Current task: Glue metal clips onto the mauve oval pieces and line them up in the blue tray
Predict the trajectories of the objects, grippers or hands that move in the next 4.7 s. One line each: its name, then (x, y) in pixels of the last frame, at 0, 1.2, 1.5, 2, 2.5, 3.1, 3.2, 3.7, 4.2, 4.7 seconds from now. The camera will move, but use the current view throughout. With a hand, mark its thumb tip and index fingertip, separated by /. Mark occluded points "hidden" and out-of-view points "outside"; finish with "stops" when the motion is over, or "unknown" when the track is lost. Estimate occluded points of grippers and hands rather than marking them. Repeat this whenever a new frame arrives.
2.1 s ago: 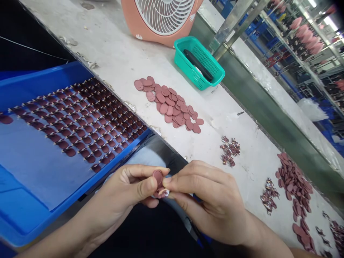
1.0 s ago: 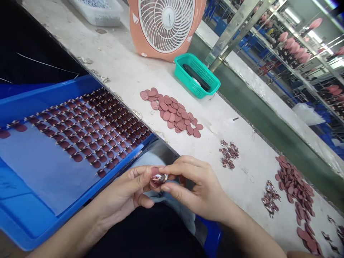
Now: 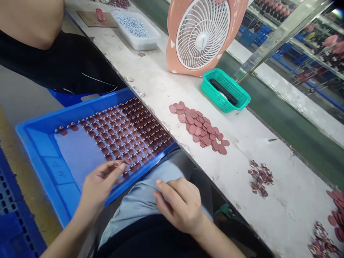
clear glue bottle: (255, 145) (255, 145) (255, 145) (255, 145) (255, 145) (253, 141) (260, 145) (252, 191) (249, 216) (245, 214)
mauve oval piece with metal clip: (120, 164) hidden hidden hidden hidden hidden hidden (128, 163) stops
mauve oval piece: hidden hidden hidden (208, 130) (208, 183) (191, 171) (188, 168) (189, 171) (189, 177) (188, 177)
right hand: (157, 191)/(157, 182) (280, 113)/(284, 111) (264, 113)/(268, 113) (278, 153)/(271, 150) (222, 182)/(205, 179) (248, 144)/(250, 142) (254, 149)/(252, 146) (261, 197)/(255, 176) (268, 228)/(247, 199) (264, 227)/(248, 200)

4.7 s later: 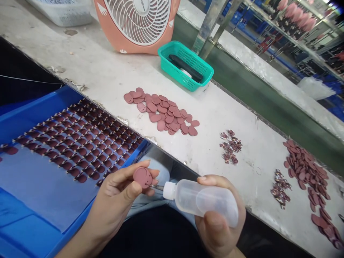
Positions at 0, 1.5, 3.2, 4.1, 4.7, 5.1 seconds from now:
clear glue bottle: (202, 200) (206, 193) (207, 150) stops
mauve oval piece: (142, 178) (144, 179) (150, 173) (154, 190) (152, 187) (151, 198)
small metal clip: hidden hidden (244, 162) (163, 190) (159, 191) (158, 212)
left hand: (144, 181)/(145, 164) (145, 183)/(144, 165) (154, 170)/(152, 160) (157, 186)/(166, 182) (152, 183)/(162, 183) (153, 198)/(160, 192)
right hand: (213, 213)/(203, 185) (216, 200)/(208, 178) (243, 161)/(240, 160) (162, 198)/(161, 190) (161, 196)/(158, 193) (163, 215)/(155, 211)

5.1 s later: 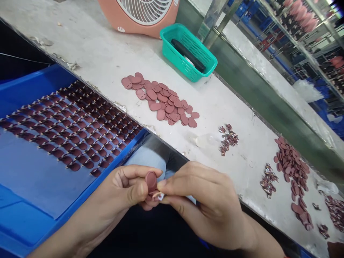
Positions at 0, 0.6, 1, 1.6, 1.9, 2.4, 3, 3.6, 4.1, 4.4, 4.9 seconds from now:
clear glue bottle: (207, 142) (207, 142) (207, 142) (207, 142) (207, 142) (207, 142) (207, 142) (207, 142) (207, 142) (209, 139) (182, 149)
mauve oval piece: (151, 183) (149, 183) (146, 178) (144, 174) (143, 172) (143, 163) (96, 161) (60, 183) hidden hidden hidden
small metal clip: (159, 196) (156, 199) (151, 190) (149, 180) (147, 173) (148, 167) (94, 164) (69, 177) hidden hidden hidden
left hand: (153, 183)/(160, 179) (152, 185)/(160, 181) (148, 181)/(155, 177) (146, 173)/(153, 170) (142, 171)/(149, 169) (133, 162)/(148, 158) (105, 163)/(99, 166) (75, 174)/(76, 177) (88, 156)/(83, 149) (158, 140)/(163, 121) (155, 154)/(155, 150)
right hand: (163, 199)/(156, 195) (163, 198)/(157, 198) (156, 193)/(153, 191) (153, 184)/(149, 181) (150, 187)/(149, 166) (150, 172)/(146, 165) (121, 181)/(118, 174) (148, 178)/(143, 175) (197, 151)/(221, 141) (198, 139)/(206, 133) (163, 154)/(172, 144)

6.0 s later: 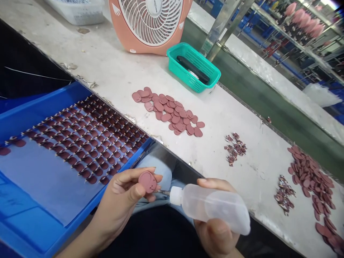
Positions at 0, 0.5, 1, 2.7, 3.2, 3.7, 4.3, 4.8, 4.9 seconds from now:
clear glue bottle: (212, 206) (207, 205) (208, 205) (216, 181) (205, 146) stops
mauve oval piece: (147, 182) (148, 183) (148, 182) (149, 179) hidden hidden (173, 188) (167, 189) (166, 189)
small metal clip: hidden hidden hidden hidden hidden hidden (195, 186) (175, 185) (174, 186)
right hand: (218, 223)/(203, 186) (210, 216)/(200, 185) (210, 215)/(201, 184) (237, 180)/(206, 166) (200, 155)/(211, 139) (235, 164)/(229, 162) (196, 195)/(189, 184) (177, 194)/(174, 188) (175, 196)/(173, 189)

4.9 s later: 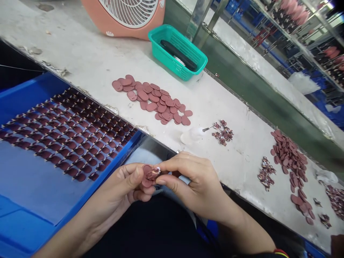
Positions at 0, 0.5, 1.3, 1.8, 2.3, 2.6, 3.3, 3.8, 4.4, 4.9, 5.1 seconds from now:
mauve oval piece: (148, 176) (147, 174) (147, 174) (147, 183) (147, 180) (147, 178) (140, 182) (136, 177) (127, 157) (65, 196) (64, 197)
small metal clip: (155, 172) (152, 174) (151, 177) (153, 198) (151, 192) (149, 190) (143, 188) (140, 178) (120, 166) (72, 190) (73, 191)
left hand: (147, 166)/(148, 184) (149, 165)/(151, 182) (148, 166)/(152, 181) (151, 184)/(153, 188) (151, 179)/(154, 186) (151, 175)/(153, 182) (140, 175)/(144, 186) (134, 168)/(142, 178) (130, 167)/(123, 170) (76, 188)/(72, 192) (81, 189)/(79, 192)
right hand: (156, 181)/(153, 174) (155, 181)/(151, 177) (154, 183)/(150, 180) (159, 200)/(152, 197) (156, 194)/(151, 192) (154, 192)/(150, 186) (142, 202)/(141, 181) (140, 188)/(136, 174) (128, 170)/(123, 162) (135, 185)/(131, 183) (140, 184)/(136, 182)

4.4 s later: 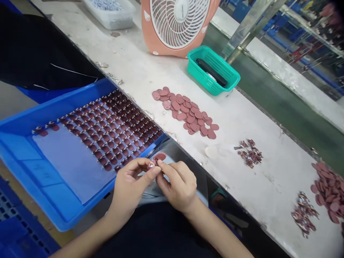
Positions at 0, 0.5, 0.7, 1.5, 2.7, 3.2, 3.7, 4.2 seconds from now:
clear glue bottle: (219, 150) (219, 150) (219, 150) (219, 150) (212, 175) (206, 178) (212, 176) (254, 212)
mauve oval piece: (159, 158) (98, 179) (96, 180) hidden (109, 167) stops
small metal clip: (153, 164) (103, 176) (103, 177) hidden hidden hidden hidden hidden
mauve oval piece: hidden hidden hidden hidden (194, 184) (182, 191) (163, 160) (172, 170)
left hand: (161, 168)/(153, 168) (106, 175)/(102, 177) (109, 177)/(107, 179) (142, 151)/(143, 145) (187, 189)/(196, 178) (182, 203)/(189, 184) (162, 160)/(165, 152) (171, 173)/(174, 161)
right hand: (158, 170)/(156, 162) (160, 186)/(157, 182) (163, 186)/(161, 183) (216, 157)/(239, 147) (199, 180)/(197, 168) (185, 186)/(189, 173) (209, 185)/(213, 168) (259, 231)/(233, 187)

